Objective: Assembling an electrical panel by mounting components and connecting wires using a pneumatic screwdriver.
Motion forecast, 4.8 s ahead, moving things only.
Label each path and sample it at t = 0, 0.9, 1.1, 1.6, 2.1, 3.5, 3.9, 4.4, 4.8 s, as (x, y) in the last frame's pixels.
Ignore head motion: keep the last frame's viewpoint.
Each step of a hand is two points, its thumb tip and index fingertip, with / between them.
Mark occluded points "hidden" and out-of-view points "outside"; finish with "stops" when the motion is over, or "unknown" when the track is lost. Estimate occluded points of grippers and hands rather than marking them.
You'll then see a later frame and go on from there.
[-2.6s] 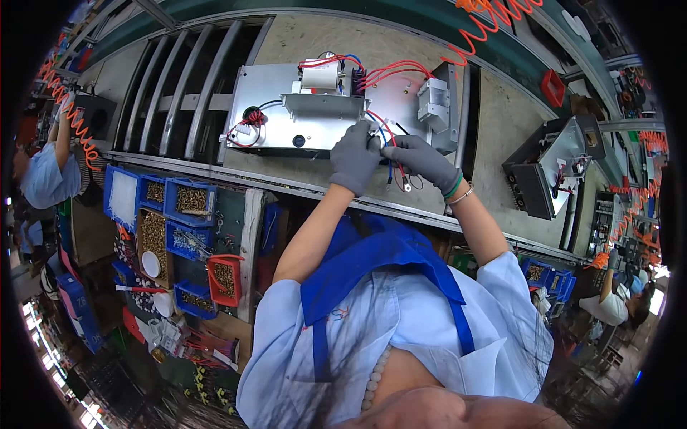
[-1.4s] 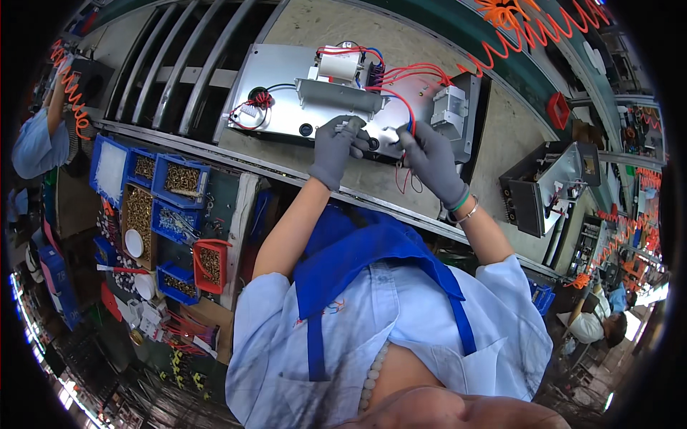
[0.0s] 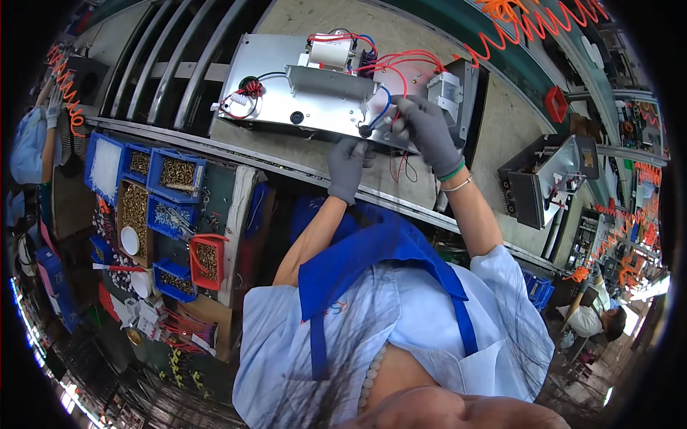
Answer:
red and blue lead wires: (397, 88) (387, 93) (394, 96) (391, 99) (385, 97) (381, 107) (372, 118) (376, 113) (376, 113)
left hand: (364, 145)/(366, 144) (362, 141)/(369, 136) (365, 137)/(368, 138) (346, 122)/(360, 140) (347, 120)/(363, 132) (363, 139)/(367, 144) (352, 158)/(352, 156) (315, 162)/(310, 157) (259, 110)/(274, 115)
right hand: (391, 108)/(384, 119) (378, 113)/(375, 118) (383, 119)/(381, 122) (380, 123)/(377, 124) (379, 122)/(382, 120) (389, 87)/(391, 89) (377, 114)/(380, 110) (396, 186)/(399, 175) (396, 157)/(404, 154)

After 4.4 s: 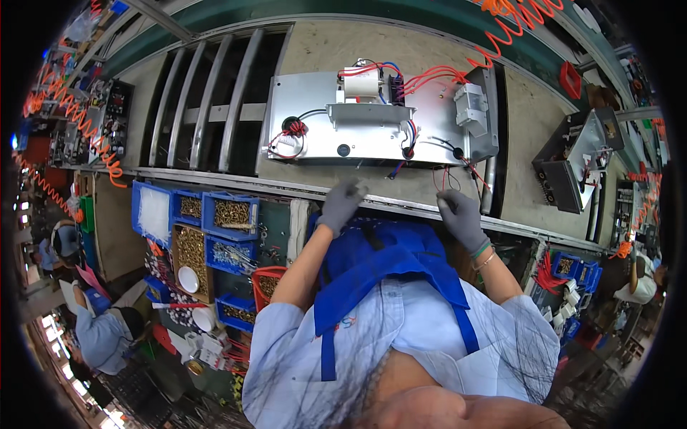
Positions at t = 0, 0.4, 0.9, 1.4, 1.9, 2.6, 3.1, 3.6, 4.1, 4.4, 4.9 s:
metal electrical chassis with circuit board: (379, 118) (382, 120) (366, 116) (357, 115) stops
red and blue lead wires: (412, 133) (412, 133) (412, 133) (412, 133) (391, 85) (390, 91) (399, 93) (397, 85) stops
left hand: (362, 187)/(356, 183) (302, 148)/(316, 150) (284, 74)/(295, 76) (382, 113)/(376, 92) (398, 104)/(391, 94) (379, 110)/(380, 100) (347, 103)/(342, 91) (355, 144)/(364, 135) (363, 142)/(363, 136) (353, 145)/(353, 140) (353, 118)/(350, 108)
right hand: (440, 198)/(442, 188) (435, 169)/(441, 164) (451, 134)/(451, 112) (450, 134)/(458, 109) (400, 110)/(397, 88) (417, 114)/(417, 114) (426, 126)/(429, 125) (359, 134)/(364, 155) (375, 153)/(386, 151) (387, 168)/(401, 163) (381, 167)/(398, 161)

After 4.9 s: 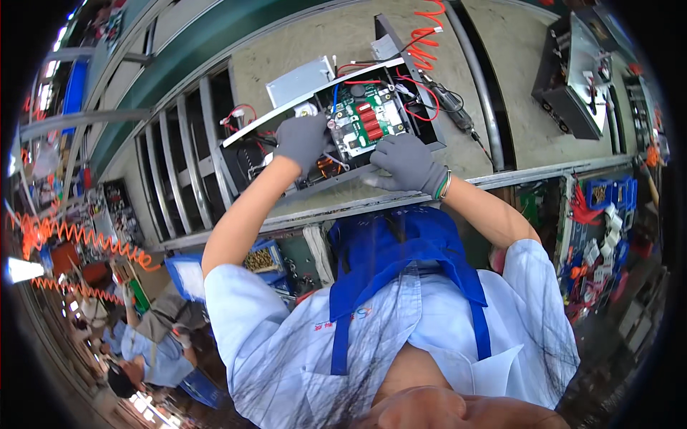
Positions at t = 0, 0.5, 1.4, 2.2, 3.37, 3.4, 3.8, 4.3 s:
twisted red and black cable with white connectors: hidden hidden hidden hidden (501, 188) (485, 191) (325, 167) (312, 175)
left hand: (325, 136)/(318, 126) (329, 135)/(324, 132) (326, 135)/(318, 117) (485, 167)/(471, 146) (530, 199)/(533, 181) (517, 197)/(516, 183) (350, 165)/(350, 165) (339, 167)/(338, 165)
right hand: (369, 179)/(386, 166) (377, 176)/(391, 164) (364, 186)/(377, 170) (592, 258)/(590, 261) (553, 198)/(549, 187) (538, 198)/(533, 187) (404, 161)/(394, 152) (319, 153)/(323, 154)

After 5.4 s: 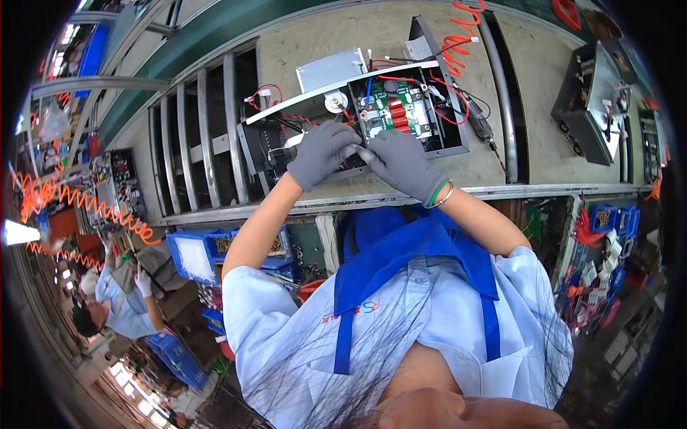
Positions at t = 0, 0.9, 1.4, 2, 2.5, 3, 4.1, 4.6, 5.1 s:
pneumatic screwdriver: (480, 122) (480, 122) (480, 122) (480, 122) (480, 122) (480, 122) (581, 138) (535, 112) (515, 155)
left hand: (358, 152)/(358, 140) (354, 163)/(352, 156) (356, 165)/(355, 160) (358, 155)/(359, 150) (356, 147)/(359, 136) (353, 153)/(356, 142) (241, 274)/(239, 271) (226, 290)/(228, 290) (348, 143)/(356, 133)
right hand: (366, 157)/(375, 152) (392, 161)/(410, 161) (390, 159)/(412, 161) (392, 160)/(412, 160) (388, 162)/(409, 161) (475, 111)/(485, 94) (637, 181)/(651, 133) (568, 118)/(566, 64) (514, 175)/(522, 111)

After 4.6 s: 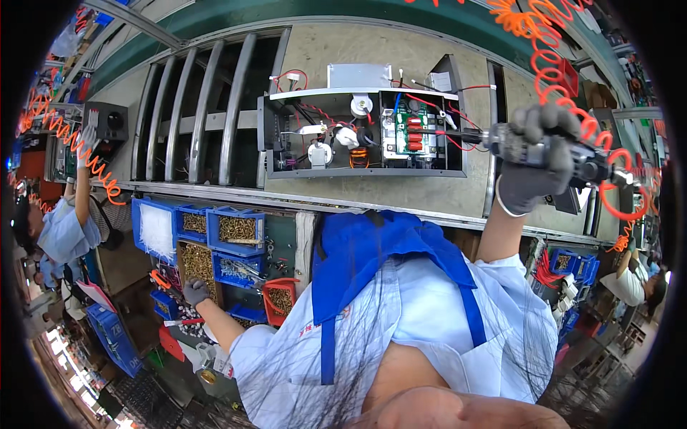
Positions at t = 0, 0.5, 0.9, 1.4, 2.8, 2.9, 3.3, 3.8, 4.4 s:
pneumatic screwdriver: (542, 151) (605, 163) (595, 102) (545, 112) (452, 129) (443, 136) (429, 136) (402, 125) (407, 123)
left hand: (183, 269)/(186, 270) (371, 143)/(377, 137) (370, 135)/(386, 138) (380, 139)/(391, 143) (377, 145)/(374, 144) (379, 145)/(376, 144) (379, 145)/(376, 144) (382, 141)/(377, 132) (372, 142)/(370, 131)
right hand: (568, 156)/(574, 121) (531, 184)/(542, 143) (522, 166)/(525, 124) (513, 162)/(522, 129) (418, 134)/(423, 121) (422, 142)/(427, 127) (389, 140)/(389, 123) (368, 143)/(367, 107) (372, 128)/(367, 109)

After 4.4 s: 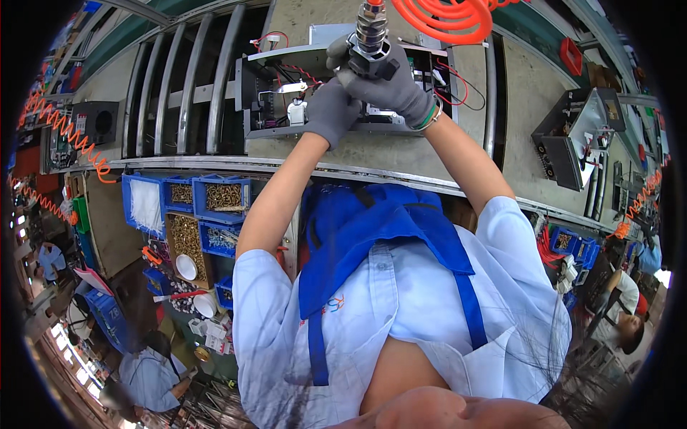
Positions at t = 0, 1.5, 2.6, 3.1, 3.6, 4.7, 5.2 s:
pneumatic screwdriver: (369, 56) (495, 64) (401, 33) (403, 14) (561, 139) (561, 136) (566, 134)
left hand: (351, 100)/(349, 90) (341, 63)/(356, 74) (353, 81)/(342, 83) (331, 72)/(333, 68) (391, 96)/(400, 94) (412, 86)/(418, 95) (426, 69)/(419, 80)
right hand: (343, 77)/(336, 58) (480, 58)/(487, 14) (362, 31)/(366, 15) (370, 23)/(368, 7) (559, 138)/(565, 100) (564, 141)/(580, 108) (570, 143)/(593, 118)

